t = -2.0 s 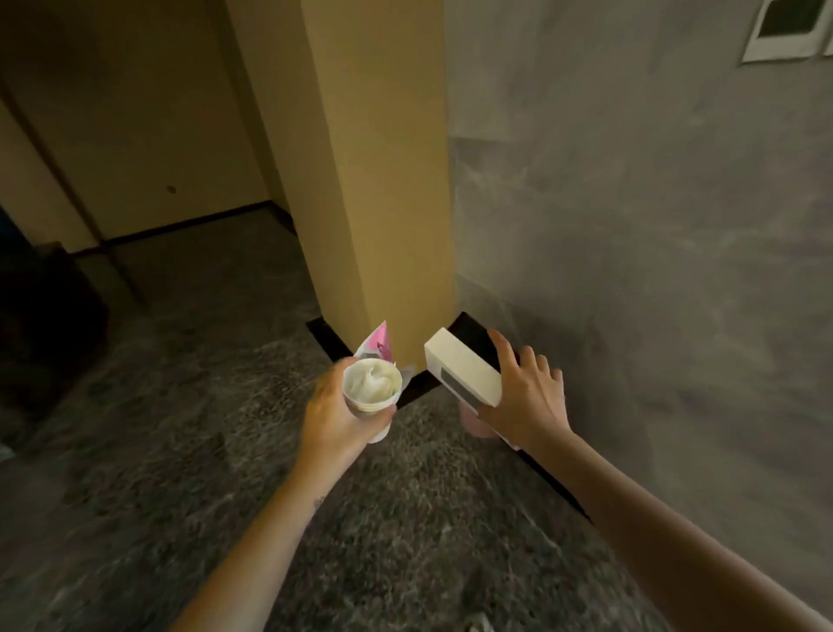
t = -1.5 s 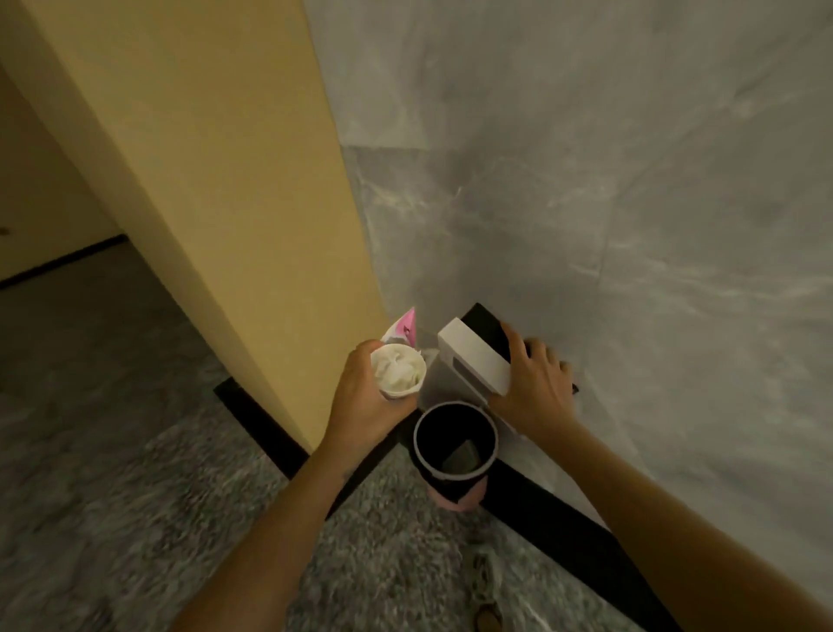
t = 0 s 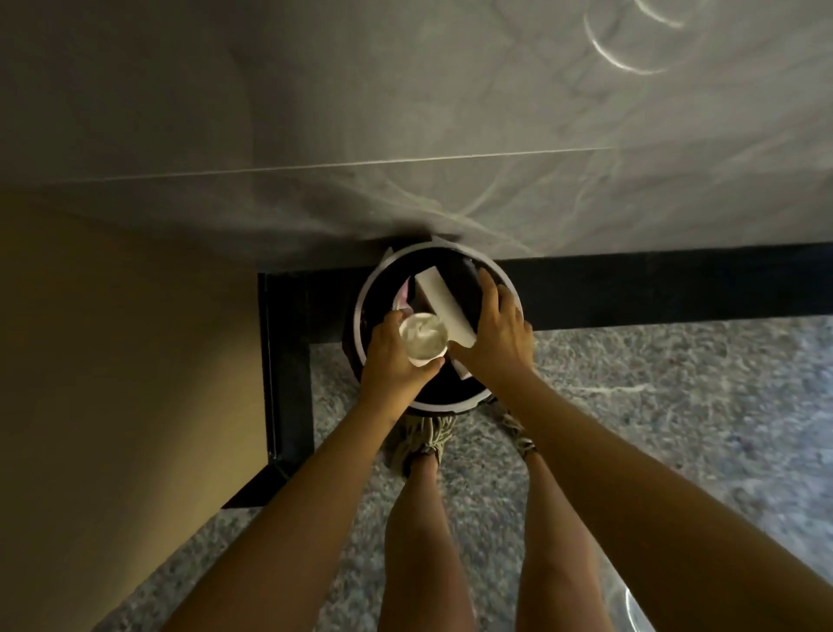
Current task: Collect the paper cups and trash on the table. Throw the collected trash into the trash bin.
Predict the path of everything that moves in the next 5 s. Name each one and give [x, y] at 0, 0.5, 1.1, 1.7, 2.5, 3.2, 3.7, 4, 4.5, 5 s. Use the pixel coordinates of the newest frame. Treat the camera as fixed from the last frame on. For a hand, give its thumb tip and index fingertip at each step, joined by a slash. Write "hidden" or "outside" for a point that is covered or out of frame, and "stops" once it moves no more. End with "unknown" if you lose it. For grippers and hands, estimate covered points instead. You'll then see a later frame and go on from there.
left hand: [445, 355]/[409, 312] [617, 278]/[603, 223] unknown
right hand: [445, 335]/[487, 269] [697, 258]/[791, 179] unknown

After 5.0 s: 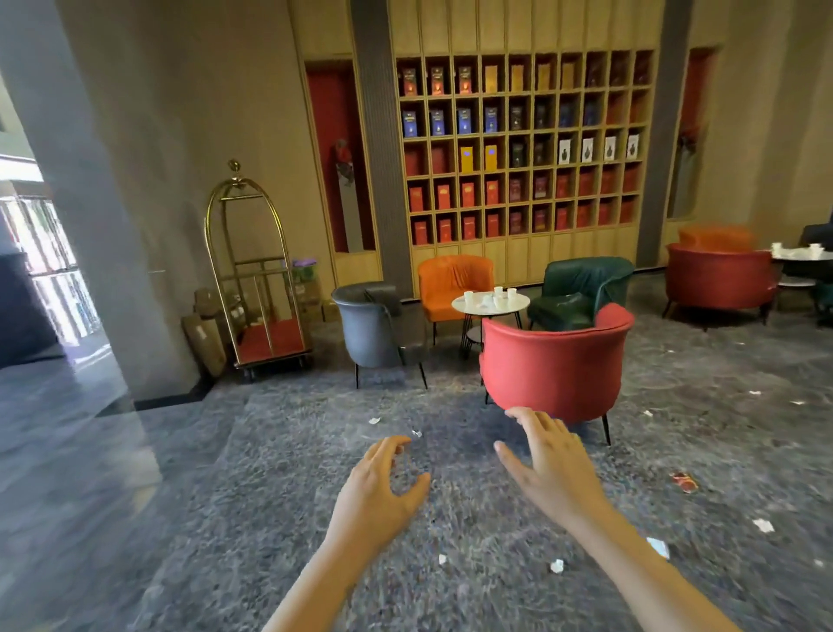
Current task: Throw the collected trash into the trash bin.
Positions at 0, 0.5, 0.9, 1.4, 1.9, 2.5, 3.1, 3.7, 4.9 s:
flat white tissue: hidden hidden [485, 306] [485, 306] [485, 306] [485, 306] [485, 306] [485, 306] [475, 288]
left hand: [429, 472]/[414, 438] [424, 324]/[416, 313] [434, 286]/[429, 278] [434, 266]/[430, 261] [449, 256]/[447, 252] [459, 255]/[458, 253] [469, 273]/[470, 272] [469, 297]/[473, 291] [471, 294]/[476, 285]
right hand: [495, 440]/[503, 408] [459, 313]/[465, 301] [459, 278]/[463, 269] [452, 263]/[455, 258] [464, 257]/[468, 253] [475, 256]/[479, 255] [482, 276]/[488, 276] [478, 303]/[488, 301] [470, 285]/[468, 292]

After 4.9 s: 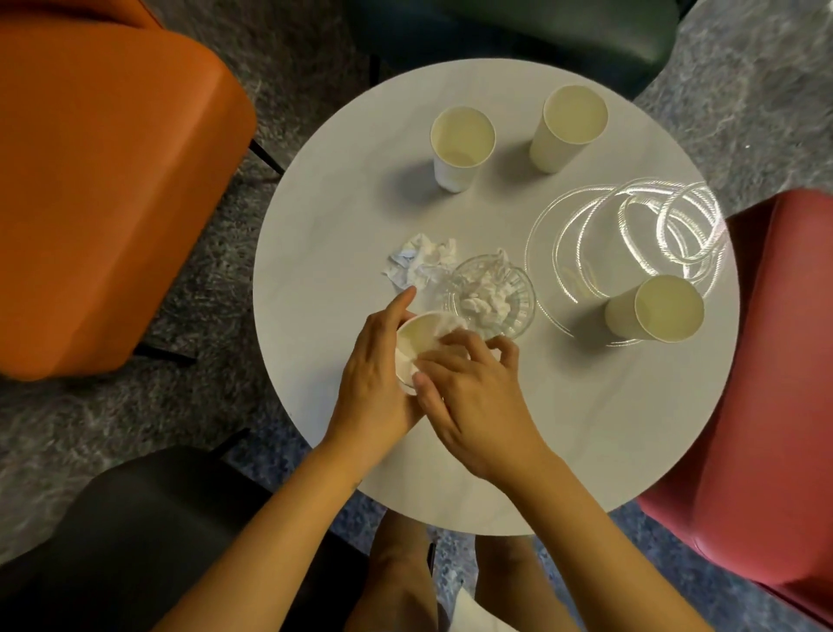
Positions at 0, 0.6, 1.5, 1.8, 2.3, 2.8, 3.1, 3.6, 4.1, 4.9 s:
white paper cup: [419, 347] [353, 294] [414, 277] [419, 274] [427, 280] [424, 270] [399, 226] [443, 111] [490, 154] [538, 151]
white paper cup: [462, 147] [462, 147] [462, 147] [462, 147] [462, 147] [462, 147] [462, 147] [472, 164] hidden hidden
white paper cup: [569, 126] [569, 126] [569, 126] [569, 126] [569, 126] [569, 126] [569, 126] [569, 126] [569, 126] [568, 187]
crumpled white tissue: [420, 263] [403, 275] [422, 283] hidden hidden hidden hidden hidden hidden hidden
crumpled white tissue: [488, 292] [488, 292] [481, 299] [479, 301] [469, 258] hidden hidden hidden hidden hidden
left hand: [436, 374]/[411, 290] [382, 318]/[322, 243] [441, 308]/[412, 219] [439, 308]/[404, 214] [448, 312]/[416, 220] [441, 310]/[430, 215] [423, 258]/[379, 168] [472, 138]/[423, 56] [514, 181]/[478, 105] [575, 183]/[536, 91]
right hand: [418, 370]/[418, 391] [409, 268]/[404, 243] [427, 271]/[415, 280] [480, 320]/[480, 285] [478, 265]/[472, 248] [433, 294]/[413, 286] [487, 204]/[466, 167] [427, 170]/[460, 133] [492, 195]/[529, 143] [512, 180]/[545, 139]

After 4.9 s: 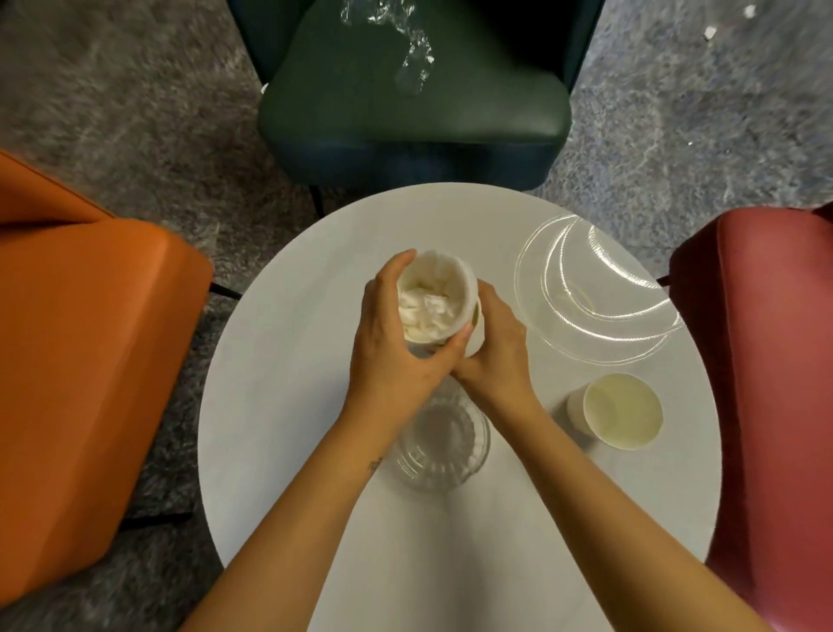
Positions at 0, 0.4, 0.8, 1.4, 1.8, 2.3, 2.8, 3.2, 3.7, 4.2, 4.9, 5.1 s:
white paper cup: [433, 300] [488, 352] [628, 401] [780, 489] outside hidden hidden hidden hidden hidden outside outside
left hand: [477, 325]/[413, 249] [498, 361]/[447, 281] [572, 391]/[528, 295] [660, 470]/[647, 360] [631, 433]/[612, 317] outside unknown
right hand: [419, 328]/[441, 280] [468, 371]/[503, 298] [572, 433]/[632, 363] [582, 451]/[691, 375] [556, 442]/[659, 303] [200, 443]/[121, 301] outside outside outside outside outside outside

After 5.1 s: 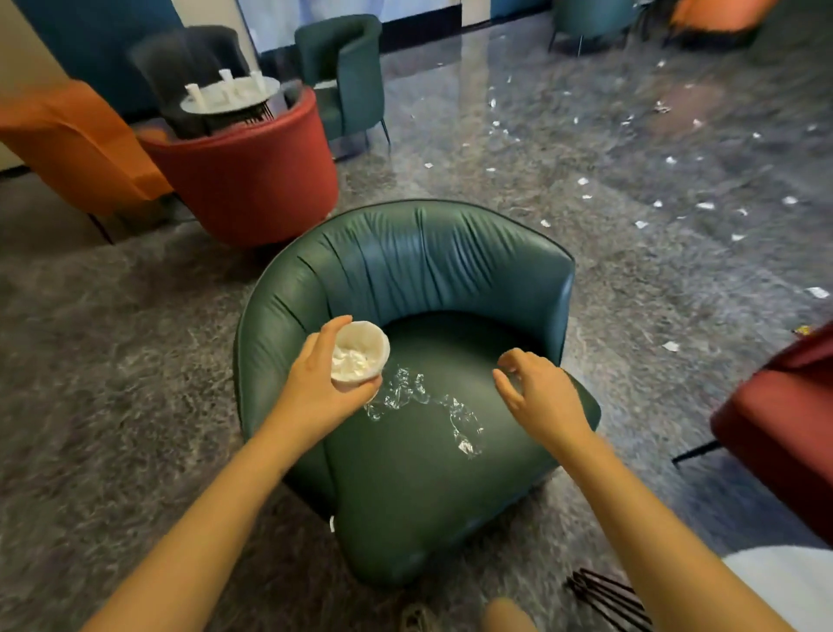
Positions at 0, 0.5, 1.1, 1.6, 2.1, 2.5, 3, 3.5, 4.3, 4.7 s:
white paper cup: [358, 354] [376, 359] [378, 420] [370, 394] [370, 394] [370, 394] [370, 394] [370, 394] [370, 394] [369, 414]
clear plastic wrapper: [427, 403] [427, 403] [427, 403] [400, 380] [411, 375] [409, 379] [402, 370] [406, 384] [380, 405] [374, 427]
left hand: [380, 376]/[356, 315] [389, 383]/[365, 350] [392, 438]/[366, 413] [394, 385]/[378, 369] [409, 370]/[407, 356] [399, 363]/[397, 354] [408, 374]/[405, 367] [409, 380]/[398, 367] [377, 409]/[371, 397] [367, 435]/[366, 425]
right hand: [494, 369]/[502, 366] [435, 365]/[440, 353] [410, 407]/[405, 389] [410, 381]/[405, 378] [417, 368]/[408, 356] [407, 406]/[411, 399] [409, 374]/[410, 362] [406, 381]/[407, 368] [380, 403]/[381, 392] [372, 428]/[373, 416]

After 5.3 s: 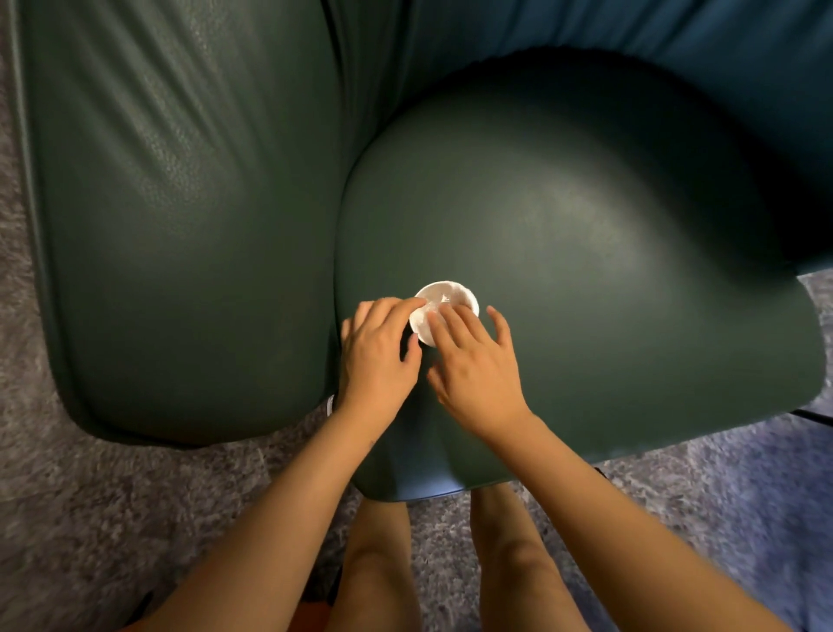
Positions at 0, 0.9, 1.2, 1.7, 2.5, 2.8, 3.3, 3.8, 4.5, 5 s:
white paper cup: [444, 310] [467, 314] [602, 278] hidden hidden hidden hidden hidden outside outside
left hand: [409, 337]/[416, 305] [472, 348]/[451, 285] [579, 334]/[564, 235] unknown
right hand: [438, 365]/[439, 321] [491, 362]/[464, 327] [663, 332]/[664, 270] unknown

